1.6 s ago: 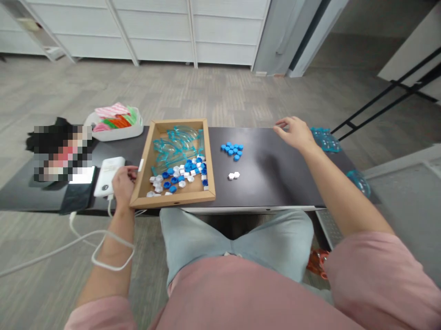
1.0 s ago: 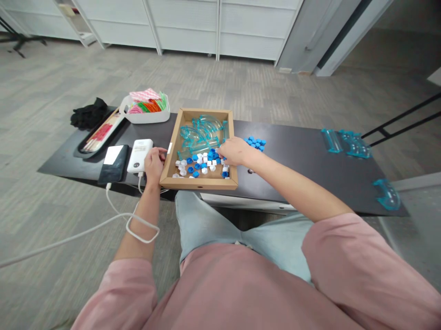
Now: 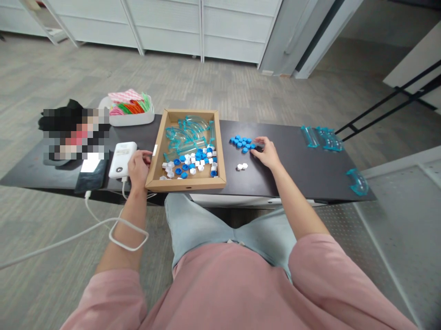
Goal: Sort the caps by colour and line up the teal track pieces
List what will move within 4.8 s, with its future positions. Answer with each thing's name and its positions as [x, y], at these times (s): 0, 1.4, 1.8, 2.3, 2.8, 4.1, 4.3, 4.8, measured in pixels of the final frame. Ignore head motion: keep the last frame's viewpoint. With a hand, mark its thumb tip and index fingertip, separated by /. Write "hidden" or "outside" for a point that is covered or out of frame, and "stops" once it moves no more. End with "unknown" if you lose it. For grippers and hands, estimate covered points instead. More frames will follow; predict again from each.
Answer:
blue cap: [253, 147] [247, 139] stops
white cap: hidden [198, 165] [256, 153] [249, 164] stops
white cap: hidden hidden hidden hidden [196, 168] [255, 167] [249, 170] [249, 170]
right hand: [250, 152]/[252, 141] [198, 168]/[195, 166] [248, 159]/[255, 152] [247, 172]/[244, 161] [202, 169]/[197, 169] [251, 170]/[257, 169] [247, 174]/[253, 173] [210, 167]/[207, 166]

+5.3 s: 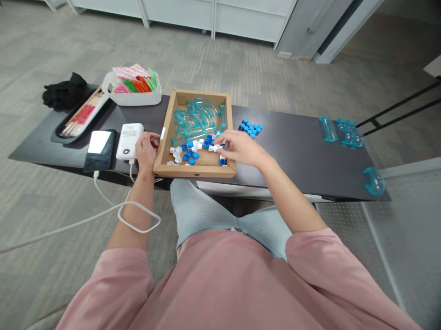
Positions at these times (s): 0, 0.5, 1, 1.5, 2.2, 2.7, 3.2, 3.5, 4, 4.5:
white cap: [217, 148] [264, 157] hidden hidden hidden hidden hidden hidden hidden hidden
white cap: hidden hidden [211, 149] [213, 147] [260, 151] [257, 153] stops
blue cap: hidden hidden hidden hidden hidden hidden [211, 148] [208, 164] [208, 160] [258, 111]
right hand: [218, 150]/[216, 148] [265, 163]/[265, 154] [226, 146]/[221, 145] [211, 151]/[209, 145] [262, 157]/[253, 145] [255, 146]/[243, 138] [213, 149]/[211, 148] [218, 149]/[217, 148] [210, 162]/[206, 165] [252, 117]/[256, 112]

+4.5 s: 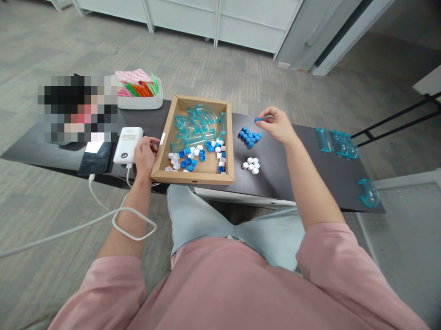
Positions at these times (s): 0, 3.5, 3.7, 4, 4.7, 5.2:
blue cap: hidden hidden [211, 150] [202, 155] [235, 136] [257, 142]
left hand: [147, 133]/[157, 143] [153, 150]/[152, 144] unknown
right hand: [251, 125]/[255, 121] [301, 143]/[304, 135] [259, 142]/[254, 137] [203, 157]/[201, 155] [230, 140]/[230, 134] [256, 146]/[261, 144]

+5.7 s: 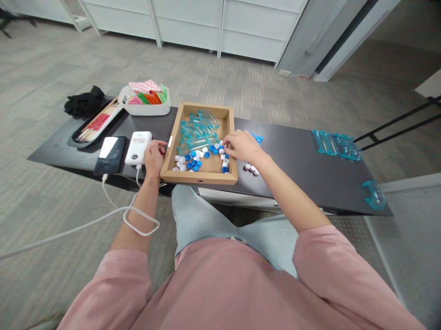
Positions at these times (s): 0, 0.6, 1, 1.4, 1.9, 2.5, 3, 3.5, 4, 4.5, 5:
white cap: [226, 150] [230, 141] [268, 163] [261, 163] [261, 163] [261, 163] [261, 163] hidden hidden hidden hidden
white cap: hidden hidden [226, 144] [226, 144] [224, 143] [239, 131] [268, 166] [264, 166] [264, 166] [264, 166] hidden
white cap: hidden hidden hidden hidden hidden [222, 142] [222, 142] [222, 142] [222, 141] [254, 137] [263, 172]
right hand: [226, 147]/[224, 146] [227, 139]/[227, 140] [266, 158]/[268, 162] [263, 153]/[262, 156] [223, 143]/[221, 140] [235, 134]/[237, 130] [265, 166]/[268, 164] [264, 170]/[263, 158] [223, 141]/[220, 138] [248, 143]/[248, 138] [262, 176]/[264, 172]

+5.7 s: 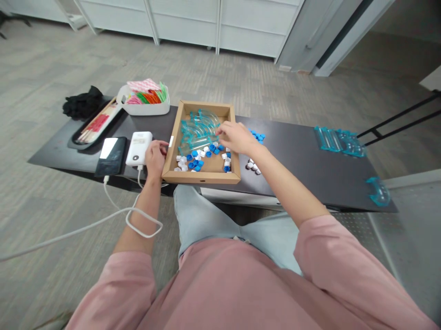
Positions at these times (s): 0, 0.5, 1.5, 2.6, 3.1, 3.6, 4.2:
straight teal track piece: [200, 141] [198, 141] [301, 129] [313, 137] stops
right hand: [220, 141]/[216, 138] [209, 139]/[207, 138] [309, 134]/[312, 132] [300, 151]/[306, 144] [301, 152]/[305, 145] [269, 138]/[267, 134] [214, 142]/[212, 141]

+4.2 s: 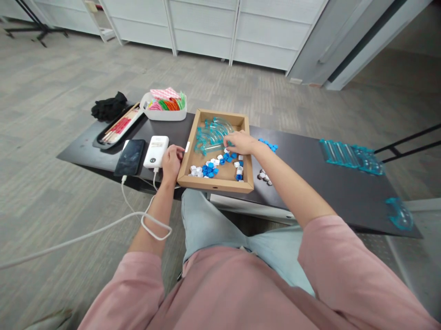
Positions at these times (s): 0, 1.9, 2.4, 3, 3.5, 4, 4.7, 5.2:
straight teal track piece: [214, 147] [317, 148] stops
blue cap: hidden [233, 156] [233, 156] [233, 156] [228, 151] [281, 150] stops
left hand: [173, 145]/[182, 152] [177, 158]/[177, 153] unknown
right hand: [226, 149]/[224, 149] [309, 152]/[313, 149] [313, 153]/[314, 149] [278, 146]/[276, 140] [227, 154]/[224, 152] [279, 153]/[283, 152] [240, 154]/[237, 151] [230, 155]/[227, 153]

